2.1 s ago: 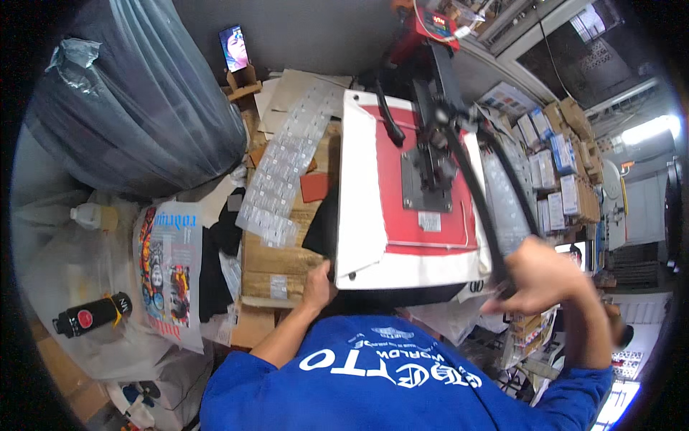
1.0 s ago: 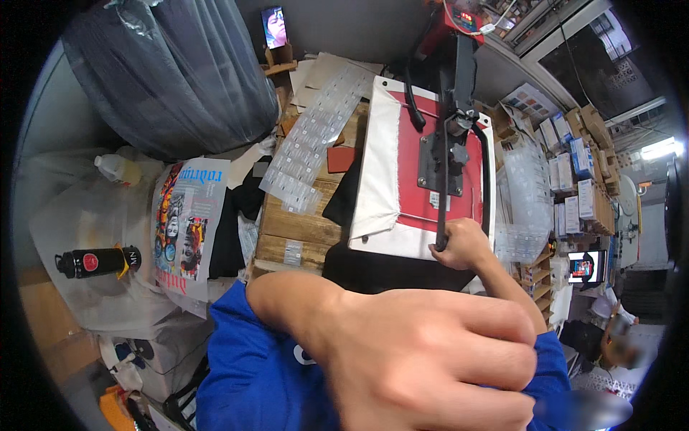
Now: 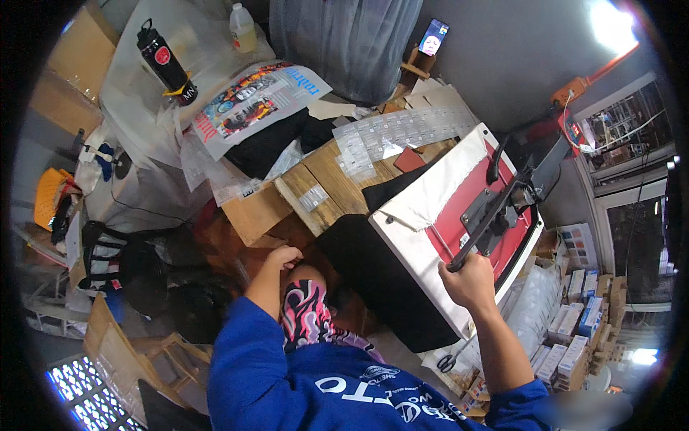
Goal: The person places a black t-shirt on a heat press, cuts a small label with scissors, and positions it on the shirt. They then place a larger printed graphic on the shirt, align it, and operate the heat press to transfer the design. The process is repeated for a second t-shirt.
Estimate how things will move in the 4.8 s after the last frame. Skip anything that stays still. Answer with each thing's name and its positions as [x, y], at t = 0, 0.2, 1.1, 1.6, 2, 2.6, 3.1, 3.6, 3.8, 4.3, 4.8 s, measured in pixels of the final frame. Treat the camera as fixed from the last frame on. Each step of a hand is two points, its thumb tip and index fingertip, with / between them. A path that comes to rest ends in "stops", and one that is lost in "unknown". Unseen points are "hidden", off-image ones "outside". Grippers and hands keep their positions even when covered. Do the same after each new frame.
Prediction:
red and white heat press lid with handle: [465, 221] [469, 220] [471, 207] [470, 210] [505, 215] [546, 264] [548, 273] [549, 279] [552, 275] [553, 279] [557, 275]
colorful printed graphic transfer sheet: [256, 105] [256, 105] [244, 71] [257, 97] [257, 103] stops
left hand: [301, 257]/[298, 262] [305, 263]/[297, 260] [227, 68]/[224, 82] [283, 125]/[282, 108] [530, 359]/[537, 352] [497, 358]/[498, 359] [488, 365]/[490, 371] [507, 361]/[510, 367] [512, 365]/[514, 368] [462, 367]/[472, 364] [464, 364]/[472, 359]
right hand: [446, 264]/[458, 272] [445, 264]/[456, 268] [437, 273]/[452, 275] [443, 277]/[454, 284] [436, 271]/[438, 266] [417, 270]/[418, 272] [422, 264]/[424, 266] [423, 261]/[425, 262] stops

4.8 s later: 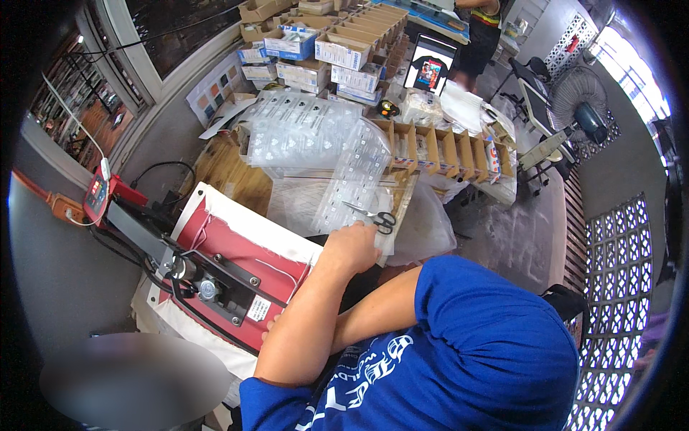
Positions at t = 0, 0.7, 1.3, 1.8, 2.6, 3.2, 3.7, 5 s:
red and white heat press lid with handle: [231, 278] [232, 286] [235, 291] [181, 317] stops
black t-shirt: [361, 286] [361, 286] [361, 286] [361, 286] [361, 286] [322, 317] [287, 371] [299, 302]
orange-red square pad: hidden hidden hidden hidden [254, 392] hidden hidden [276, 388]
left hand: [378, 252]/[370, 233] [370, 246]/[365, 228] [251, 380]/[261, 373] [271, 353]/[259, 347] [243, 397]/[241, 390] [272, 388]/[263, 387] outside [314, 405]/[317, 407]
right hand: [290, 353]/[288, 344] [296, 353]/[292, 343] [369, 236]/[372, 234] [359, 313]/[340, 296] [375, 306]/[358, 292] [341, 230]/[338, 222] [334, 119]/[329, 107] [383, 249]/[383, 256]

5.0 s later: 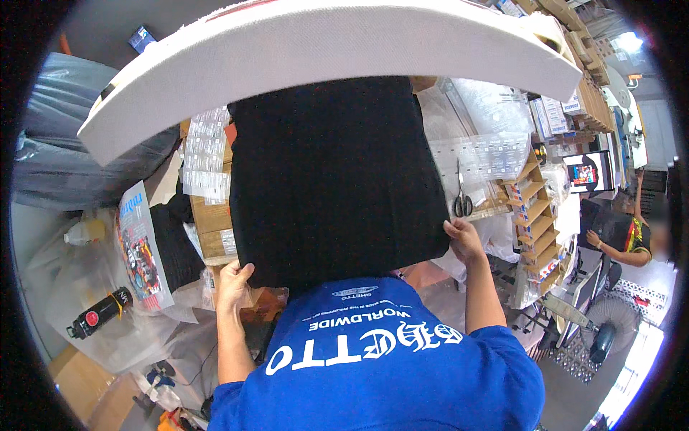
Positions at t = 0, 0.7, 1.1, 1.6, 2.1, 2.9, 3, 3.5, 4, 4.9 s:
black t-shirt: [336, 178] [341, 203] [338, 198] [337, 182] [338, 189] [340, 201] [341, 202] [336, 192] [335, 180] [335, 180]
black-handled scissors: [461, 192] [461, 192] [461, 192] [461, 192] [461, 192] [461, 192] [461, 192] [461, 192] [467, 186] [475, 211]
left hand: [253, 264]/[253, 268] [201, 135]/[207, 130] [214, 142]/[219, 137] [204, 132]/[187, 132] [318, 91]/[313, 76] [252, 289]/[256, 285] [256, 288]/[251, 289] [268, 284]/[270, 280] [127, 269]/[125, 269] [181, 182]/[185, 184]
right hand: [447, 221]/[439, 225] [429, 104]/[421, 104] [426, 108]/[424, 112] [445, 108]/[462, 116] [334, 89]/[334, 76] [443, 252]/[442, 255] [448, 249]/[444, 252] [449, 242]/[451, 248] [467, 187]/[472, 186] [475, 202]/[478, 194]

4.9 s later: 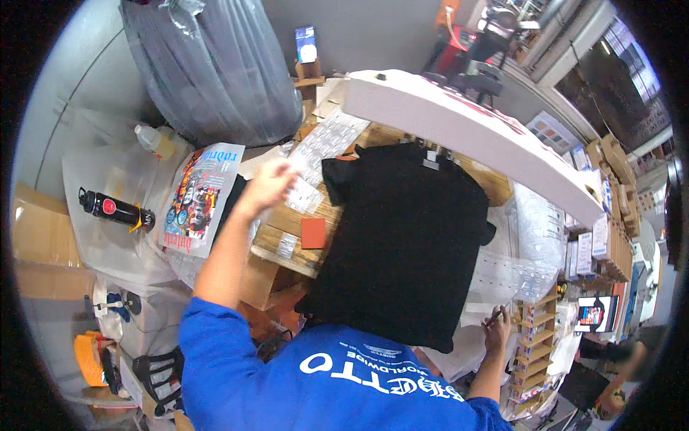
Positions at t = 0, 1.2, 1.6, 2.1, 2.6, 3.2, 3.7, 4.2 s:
black-handled scissors: [495, 316] [472, 316] [463, 311] [472, 286] [488, 297] [477, 319] [473, 317] [493, 301]
small translucent printed label: [293, 167] [482, 273] [476, 242] [442, 290] [461, 298] [488, 271] [488, 276] [466, 292]
left hand: [296, 170]/[296, 174] [485, 279]/[476, 276] [480, 245]/[477, 249] [446, 269]/[443, 277] [452, 293]/[447, 287] [482, 263]/[480, 264] [486, 271]/[480, 273] [472, 293]/[462, 290]
right hand: [496, 311]/[500, 306] [441, 330]/[448, 311] [446, 306]/[458, 294] [446, 304]/[456, 286] [463, 311]/[473, 295] [444, 333]/[450, 313] [440, 332]/[448, 311] [469, 307]/[475, 293]

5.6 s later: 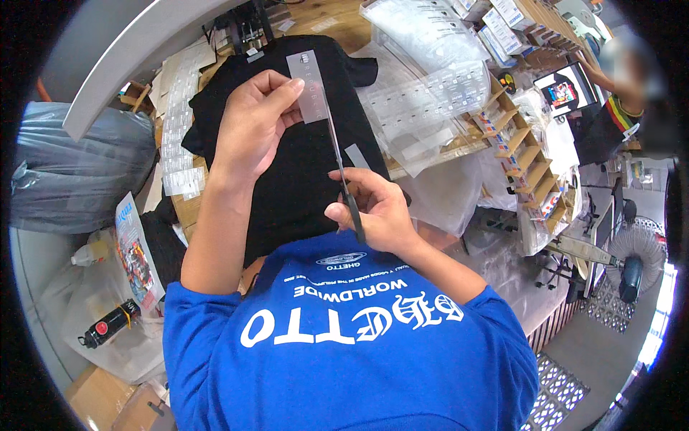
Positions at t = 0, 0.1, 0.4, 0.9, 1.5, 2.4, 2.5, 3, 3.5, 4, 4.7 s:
black-handled scissors: [341, 172] [342, 172] [344, 164] [355, 148] [365, 136] [418, 94] [416, 95] [335, 161] [335, 158] [347, 143] [360, 135]
small translucent printed label: [308, 86] [309, 86] [315, 78] [331, 89] [344, 97] [346, 87] [344, 88] [304, 78] [308, 75] [333, 88] [349, 92]
left hand: [295, 80]/[295, 90] [296, 80]/[297, 91] [304, 73]/[304, 83] [322, 83]/[325, 93] [336, 91]/[338, 100] [344, 111]/[348, 109] [340, 101]/[343, 102] [295, 79]/[294, 89] [299, 76]/[299, 85] [325, 91]/[324, 98] [345, 93]/[341, 99]
right hand: [325, 211]/[332, 177] [324, 212]/[332, 178] [328, 202]/[336, 171] [334, 189]/[341, 165] [341, 170]/[348, 154] [380, 101]/[397, 89] [375, 101]/[391, 88] [329, 208]/[334, 175] [327, 201]/[333, 171] [331, 187]/[342, 162] [341, 169]/[348, 151]

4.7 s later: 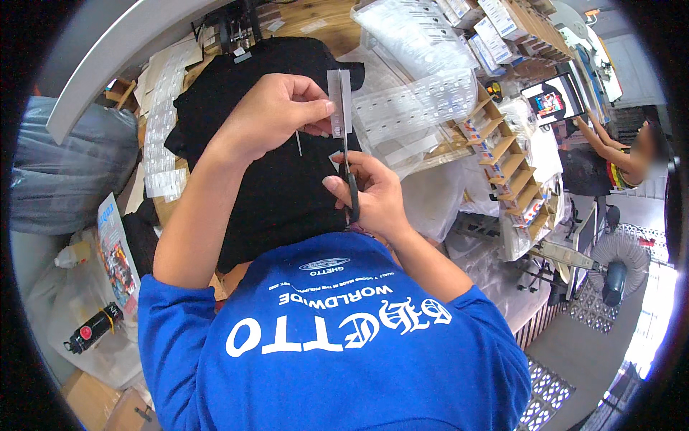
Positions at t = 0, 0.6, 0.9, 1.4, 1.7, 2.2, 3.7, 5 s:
black-handled scissors: [346, 151] [396, 127] [388, 115] [388, 115] [388, 115] [388, 115] [388, 115] hidden
small translucent printed label: [336, 103] [292, 150] [294, 142] [287, 85] [288, 82] stops
left hand: [331, 105]/[328, 111] [288, 157]/[285, 157] [285, 153]/[283, 153] [264, 63]/[264, 58] [244, 68]/[245, 62] [277, 107]/[277, 89] [276, 107]/[275, 90] [256, 148]/[254, 139]
right hand: [325, 182]/[332, 163] [403, 136]/[407, 135] [313, 137]/[313, 136] [307, 72]/[309, 69] [306, 74]/[306, 73] [308, 78]/[311, 73] [305, 99]/[306, 80] [380, 158]/[374, 144]

